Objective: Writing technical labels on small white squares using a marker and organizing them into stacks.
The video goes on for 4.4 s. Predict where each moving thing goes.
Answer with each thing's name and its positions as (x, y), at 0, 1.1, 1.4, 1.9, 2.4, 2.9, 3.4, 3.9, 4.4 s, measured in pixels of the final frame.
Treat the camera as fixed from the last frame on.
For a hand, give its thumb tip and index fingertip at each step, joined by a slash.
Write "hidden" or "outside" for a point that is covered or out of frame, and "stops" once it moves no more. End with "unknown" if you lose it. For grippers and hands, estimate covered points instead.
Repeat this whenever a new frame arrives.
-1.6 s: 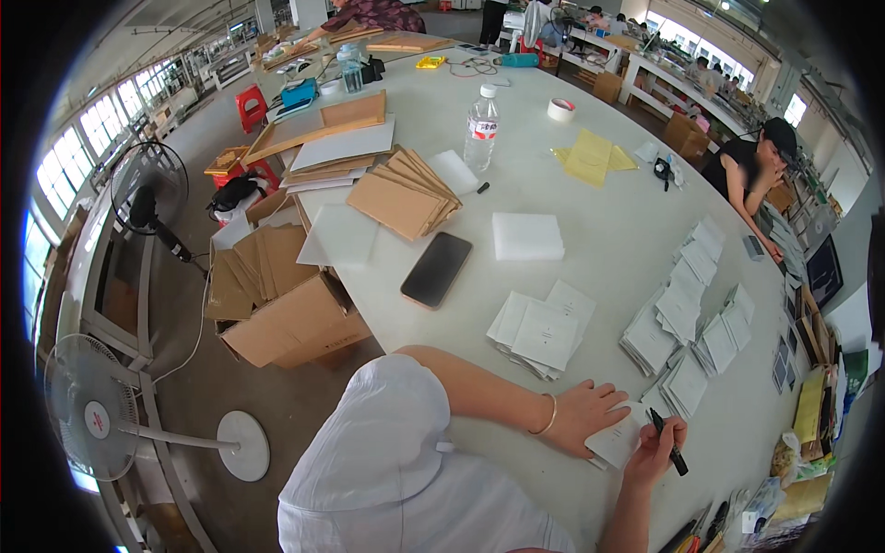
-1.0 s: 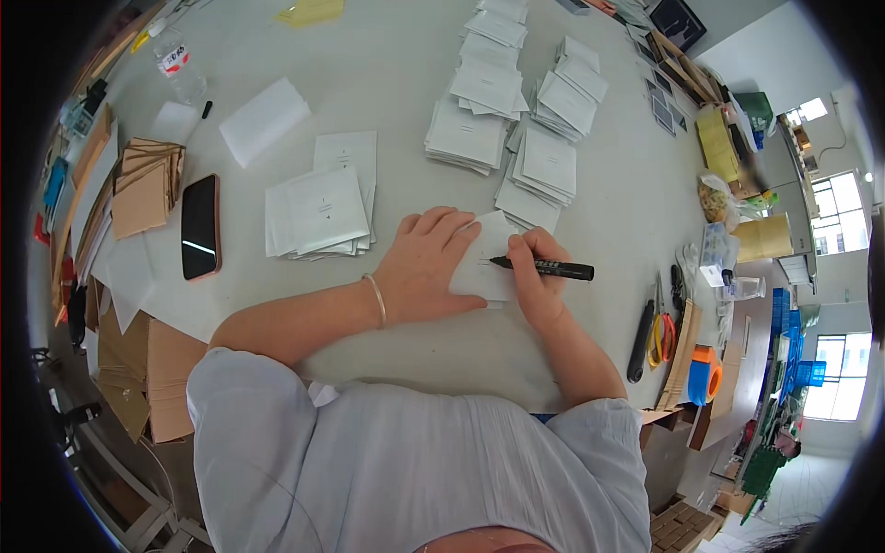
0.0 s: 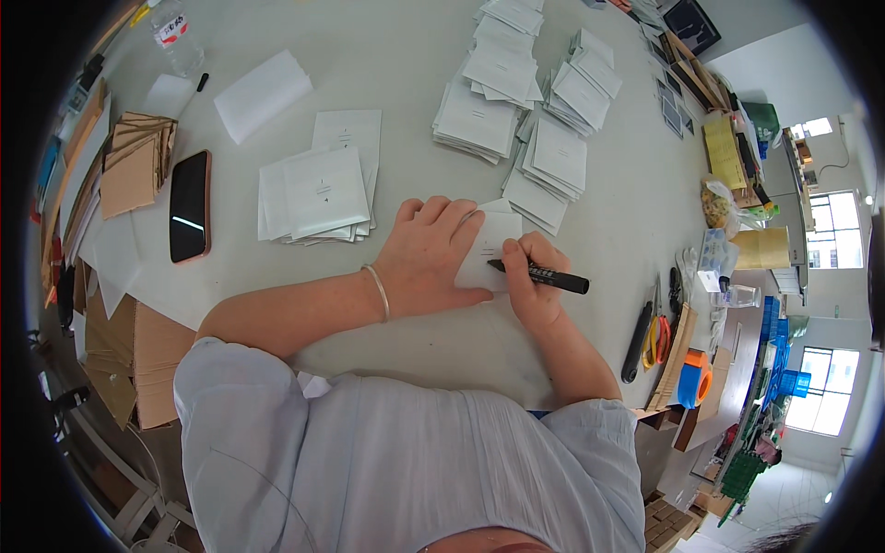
black marker: (541, 275) (580, 242) (555, 240) (535, 242) (535, 247) (552, 241) (546, 221) (544, 208) (532, 240)
small white square packet: (489, 252) (483, 248) (340, 176) (312, 183) stops
left hand: (474, 290)/(480, 217) (463, 291)/(472, 220) (335, 216)/(315, 159) (474, 285)/(471, 205) (477, 286)/(471, 205) (473, 290)/(469, 207) (455, 288)/(464, 209) (446, 279)/(459, 207) (485, 275)/(479, 205)
right hand: (506, 244)/(520, 264) (564, 219)/(564, 220) (529, 238)/(537, 224) (501, 239)/(509, 241) (500, 240)/(508, 244) (520, 238)/(528, 239) (517, 214)/(523, 210) (511, 198)/(520, 196) (522, 241)/(533, 207)

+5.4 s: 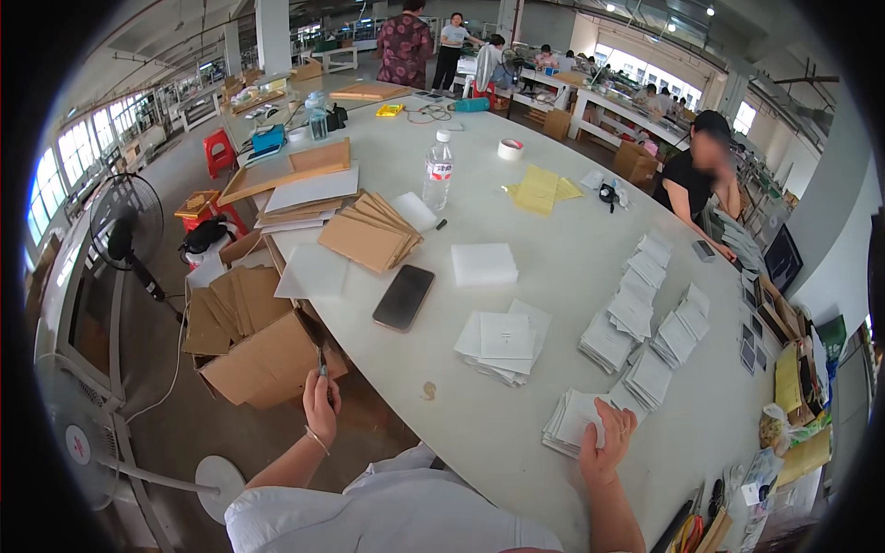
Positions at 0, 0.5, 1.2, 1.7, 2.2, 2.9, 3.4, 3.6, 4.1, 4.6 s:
black marker: (322, 368) (326, 424) (293, 409) hidden hidden (309, 434) (310, 448) (339, 412) (582, 430) (641, 435)
left hand: (320, 376)/(332, 373) (318, 403)/(326, 414) (299, 408)/(309, 412) (304, 474)/(300, 473) (305, 437)/(312, 443) (319, 455)/(320, 460) (318, 446)/(316, 455) (336, 407)/(348, 421) (583, 417)/(605, 426) (585, 458)/(617, 405)
right hand: (592, 428)/(601, 404) (597, 432)/(596, 415) (634, 420)/(633, 406) (625, 421)/(620, 409) (620, 422)/(614, 412) (623, 421)/(618, 413) (623, 423)/(620, 414) (612, 430)/(608, 423) (559, 450)/(563, 435) (624, 443)/(636, 437)

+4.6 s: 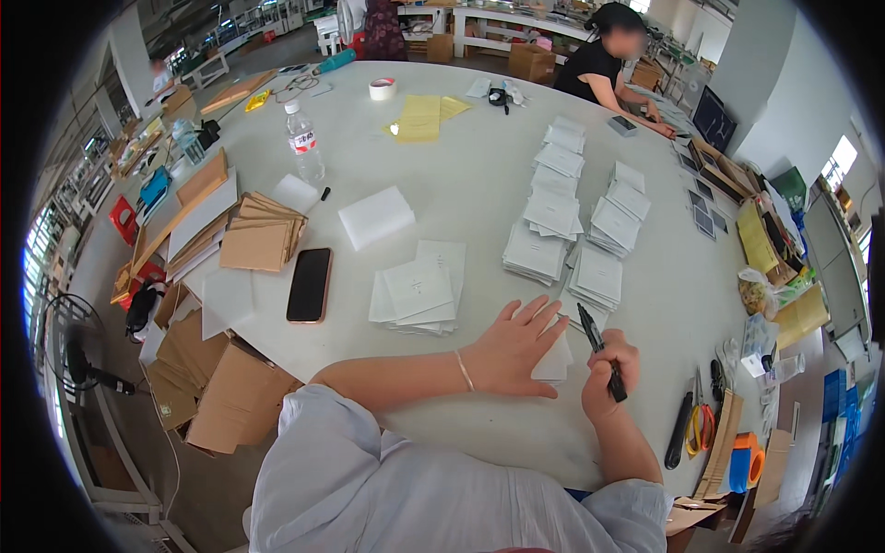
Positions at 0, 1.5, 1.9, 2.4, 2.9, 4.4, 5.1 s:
black marker: (602, 353) (585, 348) (581, 349) (578, 350) (577, 350) (581, 363) (580, 366)
left hand: (552, 388)/(566, 321) (528, 379)/(531, 313) stops
right hand: (585, 367)/(597, 356) (566, 326)/(567, 340) (558, 326)/(564, 342) (554, 327)/(563, 342) (554, 326)/(564, 343) (555, 339)/(563, 356) (556, 340)/(566, 357)

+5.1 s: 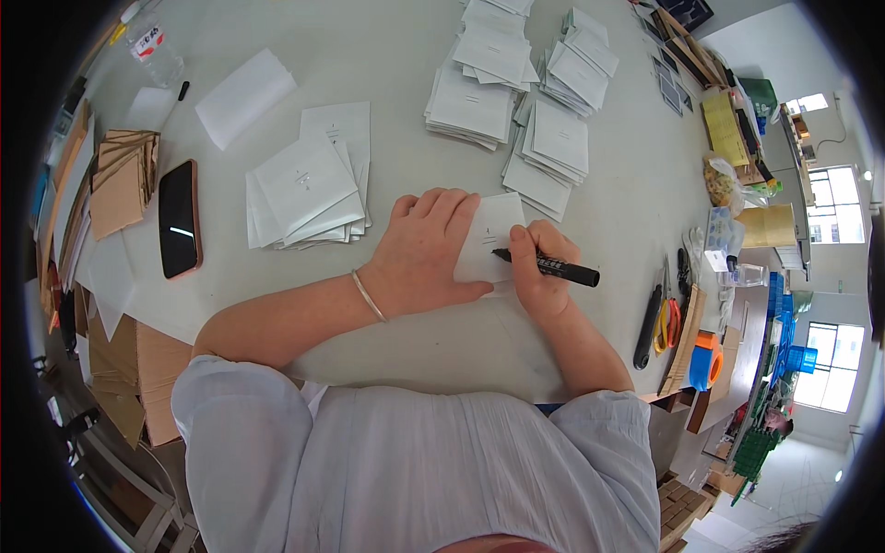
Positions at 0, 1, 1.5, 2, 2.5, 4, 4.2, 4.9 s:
black marker: (548, 267) (546, 264) (548, 266) (547, 263) (560, 258) (542, 230) (535, 232) (545, 233)
small white square packet: (489, 239) (489, 239) (489, 239) (489, 239) (490, 238) (298, 184) stops
left hand: (474, 282)/(477, 198) (473, 282)/(477, 198) (474, 283)/(478, 200) (476, 282)/(475, 198) (473, 283)/(477, 198) (352, 243)/(340, 174) (465, 281)/(462, 210) (471, 277)/(466, 210)
right hand: (511, 231)/(526, 254) (510, 228)/(526, 252) (512, 228)/(528, 254) (509, 229)/(526, 253) (530, 223)/(534, 246) (508, 231)/(513, 227) (499, 233)/(503, 234) unknown

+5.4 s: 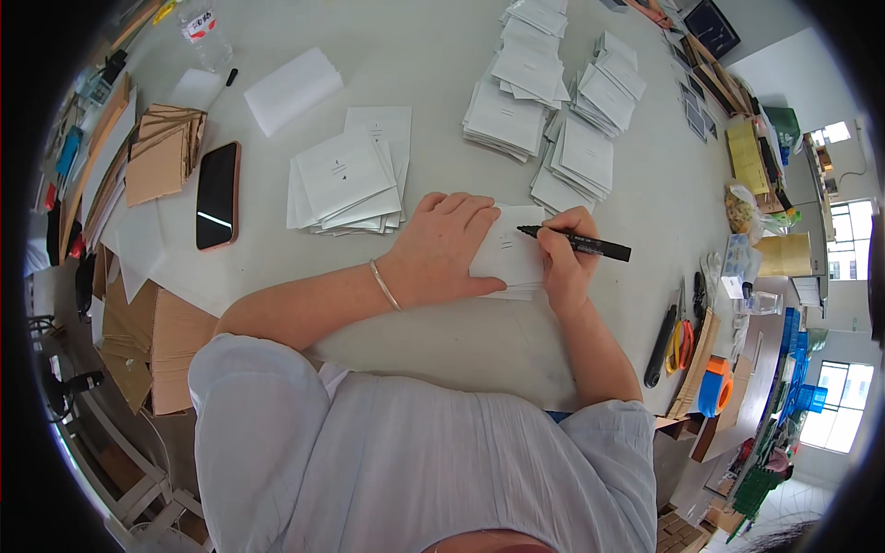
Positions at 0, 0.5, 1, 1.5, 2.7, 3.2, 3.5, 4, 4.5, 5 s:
black marker: (575, 242) (580, 231) (667, 309) (660, 321) (703, 309) (692, 311) (678, 298) (652, 261) (650, 271) (636, 262)
black marker cap: (231, 77) (231, 77) (231, 77) (231, 77) (231, 77) (231, 77) hidden hidden hidden (328, 120)
black utility knife: (660, 346) (660, 346) (653, 349) (647, 353) (682, 334) hidden hidden hidden hidden hidden
left hand: (494, 281)/(494, 214) (471, 273)/(484, 210) (473, 269)/(483, 210) (476, 267)/(476, 209) (488, 264)/(498, 230) (428, 140)/(426, 99) (257, 70)/(253, 65) (264, 81)/(260, 74) (261, 93)/(263, 89) (341, 95)/(349, 95)
right hand: (543, 232)/(550, 234) (560, 212)/(568, 202) (664, 298)/(676, 287) (649, 325)/(677, 311) (694, 333)/(716, 322) (691, 302)/(701, 288) (666, 296)/(676, 277) (658, 246)/(657, 261) (641, 263)/(646, 247) (623, 257)/(630, 229)

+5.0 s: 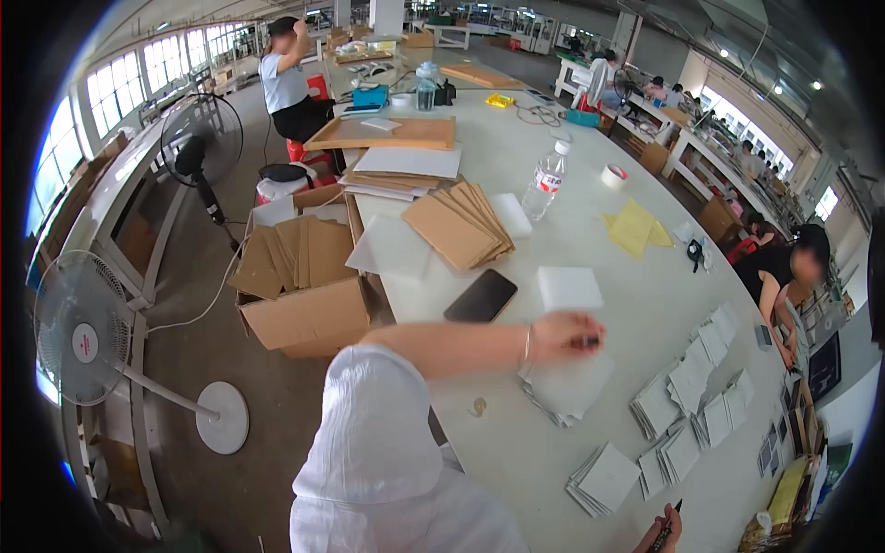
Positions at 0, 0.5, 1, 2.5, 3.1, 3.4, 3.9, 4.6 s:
black marker: (665, 529) (613, 499) (627, 509) (597, 496) (582, 502) (568, 511) (566, 486) (582, 504)
black marker cap: (589, 340) (586, 484) hidden (575, 475) (572, 474) (560, 484) (577, 463) (574, 495)
left hand: (597, 328)/(599, 331) (612, 483)/(637, 455) (598, 481)/(593, 486) (583, 492)/(582, 484) (592, 477)/(555, 485) (579, 483)/(549, 490) (593, 471)/(555, 482) (574, 506)/(577, 511)
right hand: (660, 523)/(676, 508) (592, 485)/(615, 471) (619, 507)/(626, 487) (606, 514)/(617, 500) (583, 514)/(594, 499) (563, 524)/(571, 513) (566, 505)/(550, 499) (609, 511)/(624, 488)

